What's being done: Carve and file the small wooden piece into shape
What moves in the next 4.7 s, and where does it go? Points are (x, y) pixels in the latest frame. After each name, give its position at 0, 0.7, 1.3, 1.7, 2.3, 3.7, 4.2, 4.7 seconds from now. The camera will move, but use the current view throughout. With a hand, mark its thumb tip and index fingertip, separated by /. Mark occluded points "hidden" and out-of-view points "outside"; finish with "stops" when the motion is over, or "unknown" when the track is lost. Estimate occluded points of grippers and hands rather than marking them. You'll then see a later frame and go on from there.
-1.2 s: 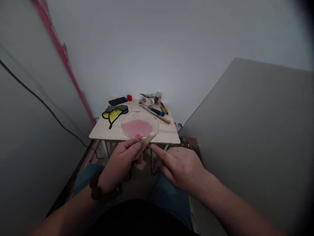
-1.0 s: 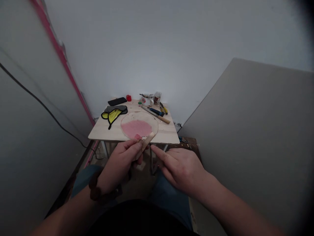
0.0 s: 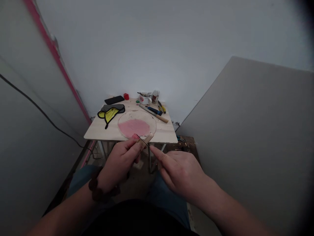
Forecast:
small wooden piece: (144, 144) (144, 143) (134, 129) stops
thin metal file with wooden handle: (146, 144) (146, 143) (140, 128) stops
left hand: (144, 141)/(139, 158) (145, 142)/(140, 156) (138, 128)/(133, 134) stops
right hand: (160, 164)/(149, 148) (159, 161)/(148, 146) (142, 133)/(140, 127) (140, 136)/(139, 128) (142, 138)/(140, 130) (141, 135)/(138, 130) stops

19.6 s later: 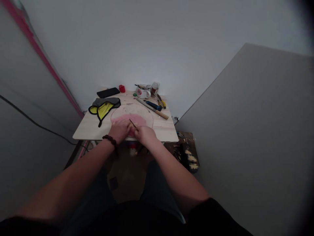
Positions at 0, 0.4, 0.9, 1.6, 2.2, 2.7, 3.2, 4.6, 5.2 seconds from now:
small wooden piece: (130, 126) (131, 126) (130, 126) (132, 127) (129, 126) (129, 125) (131, 126) (130, 133) (133, 136)
thin metal file with wooden handle: (134, 125) (135, 125) (133, 123) (136, 128) (131, 123) (132, 123) (135, 121) (148, 134) (139, 135)
left hand: (132, 125)/(130, 127) (132, 125)/(130, 128) (132, 125)/(130, 127) (131, 125)/(130, 127) (130, 125)/(129, 127) (130, 124)/(129, 127) (131, 125)/(129, 128) (138, 137)/(135, 127) (140, 141)/(137, 147)
right hand: (135, 130)/(136, 132) (136, 130)/(136, 132) (135, 129)/(136, 131) (136, 132)/(137, 134) (133, 128)/(134, 130) (134, 128)/(135, 130) (136, 126)/(136, 129) (150, 146)/(151, 156) (148, 145)/(143, 143)

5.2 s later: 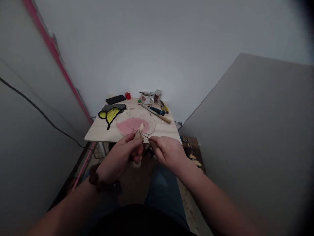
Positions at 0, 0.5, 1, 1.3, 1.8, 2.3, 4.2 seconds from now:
small wooden piece: (139, 134) (131, 134) (130, 135) (132, 127) (131, 131) (132, 130) (129, 129)
thin metal file with wooden handle: (143, 135) (145, 143) (149, 144) (145, 132) (138, 134) (137, 134) (132, 130)
left hand: (144, 138)/(142, 144) (138, 141)/(133, 148) (135, 136)/(134, 141) (140, 134)/(135, 134) (132, 131)/(130, 134) (132, 132)/(132, 133) (129, 129)/(128, 133)
right hand: (151, 144)/(147, 143) (155, 149)/(148, 147) (158, 147)/(154, 144) (151, 140)/(152, 141) (143, 139)/(143, 142) (140, 140)/(140, 138) (135, 135)/(135, 135)

